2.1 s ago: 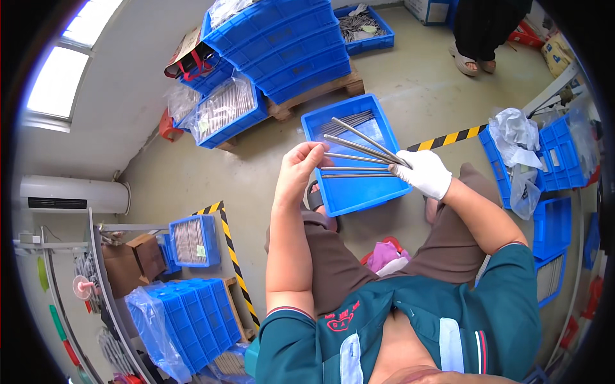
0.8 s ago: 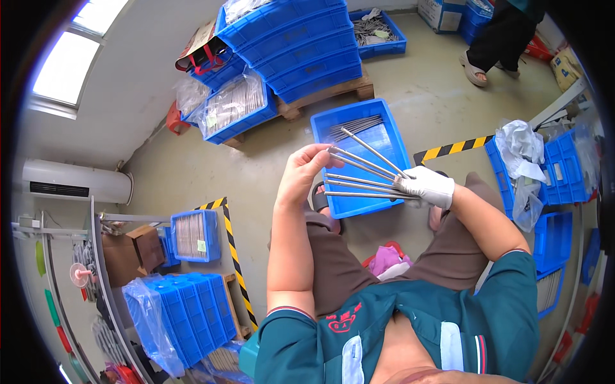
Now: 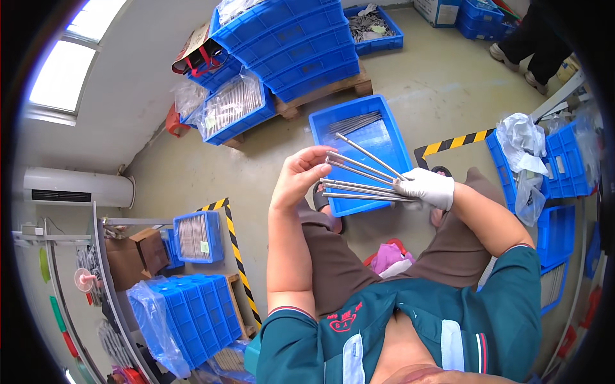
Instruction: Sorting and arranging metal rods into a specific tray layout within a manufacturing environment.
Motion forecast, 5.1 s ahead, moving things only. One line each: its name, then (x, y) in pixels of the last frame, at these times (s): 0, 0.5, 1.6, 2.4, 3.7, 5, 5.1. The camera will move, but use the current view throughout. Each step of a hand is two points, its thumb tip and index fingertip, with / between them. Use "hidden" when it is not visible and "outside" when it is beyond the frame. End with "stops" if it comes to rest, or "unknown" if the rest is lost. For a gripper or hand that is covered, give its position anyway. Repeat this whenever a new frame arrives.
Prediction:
bundle of metal rods: (369, 178) (371, 175) (369, 173) (369, 181) (373, 148) (382, 150) (383, 145)
small metal plug gauge: (327, 159) (294, 149) (326, 153) (315, 150) hidden hidden hidden
left hand: (330, 166)/(334, 152) (306, 155)/(310, 145) (329, 156)/(334, 150) (315, 150)/(321, 147) (330, 155)/(332, 147) (350, 166)/(351, 152) (350, 163)/(350, 152)
right hand: (391, 183)/(402, 201) (392, 181)/(403, 199) (393, 180)/(407, 183) (391, 184)/(405, 191) (392, 174)/(392, 190) (396, 166)/(401, 178) (400, 161)/(406, 169)

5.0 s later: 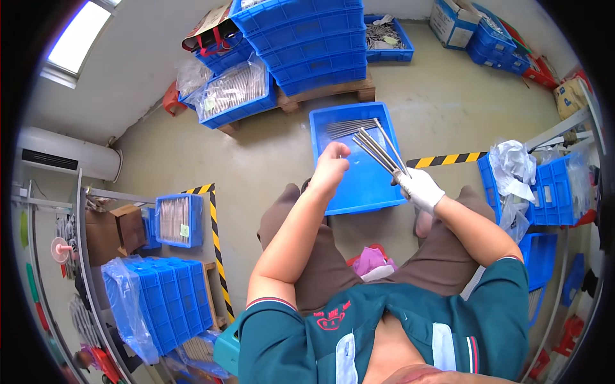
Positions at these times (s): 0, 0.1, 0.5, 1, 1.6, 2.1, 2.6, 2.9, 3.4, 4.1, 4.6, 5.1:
bundle of metal rods: (381, 154) (383, 149) (386, 144) (381, 145) (385, 144) (383, 142) (383, 144) (384, 143) (374, 150) (375, 151) (373, 168) (370, 172)
small metal plug gauge: hidden hidden (340, 138) (340, 143) hidden hidden (340, 150) (339, 150) (333, 147) (336, 148) (338, 148) (332, 156)
left hand: (347, 165)/(351, 151) (349, 161)/(350, 151) (331, 132)/(341, 133) (335, 138)/(342, 140) (340, 143)/(345, 147) (336, 142)/(341, 148) (343, 150)/(345, 146) (341, 153)/(343, 149) (334, 145)/(338, 142) (329, 144)/(331, 139) (337, 150)/(343, 146) (335, 161)/(340, 148)
right hand: (394, 171)/(395, 184) (399, 167)/(402, 175) (399, 166)/(402, 169) (400, 167)/(409, 165) (403, 160)/(415, 158) (402, 160)/(413, 158) (403, 162)/(409, 160) (399, 164)/(408, 162) (395, 166)/(405, 166) (399, 168)/(408, 165) (390, 182)/(395, 198) (386, 186)/(392, 202)

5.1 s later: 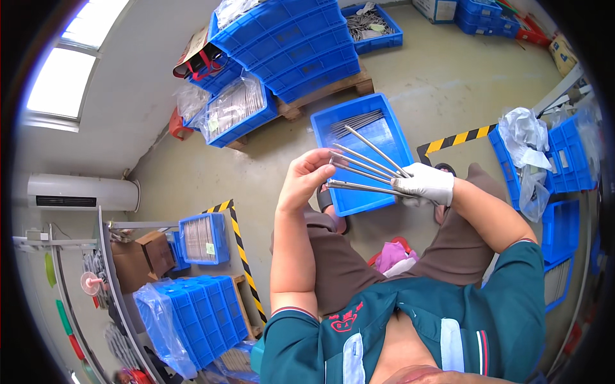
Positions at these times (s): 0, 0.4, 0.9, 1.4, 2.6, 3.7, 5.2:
bundle of metal rods: (372, 170) (369, 172) (371, 167) (371, 169) (369, 178) (367, 195) (484, 250)
left hand: (334, 166)/(338, 152) (330, 167)/(334, 156) (324, 154)/(333, 149) (332, 161)/(335, 151) (335, 164)/(338, 151) (337, 168)/(341, 155) (335, 141)/(339, 144)
right hand: (391, 182)/(400, 196) (388, 187)/(399, 196) (388, 173)/(401, 186) (391, 176)/(406, 179) (388, 185)/(398, 186) (386, 202)/(398, 207) (479, 260)/(482, 268)

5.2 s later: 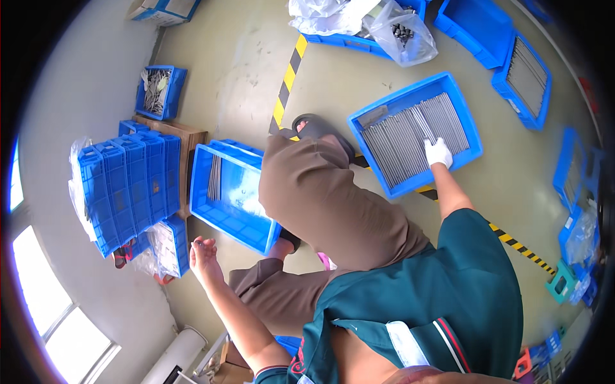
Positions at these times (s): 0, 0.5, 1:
right hand: (427, 141)/(439, 143) (432, 134)/(434, 131) (428, 134)/(431, 130)

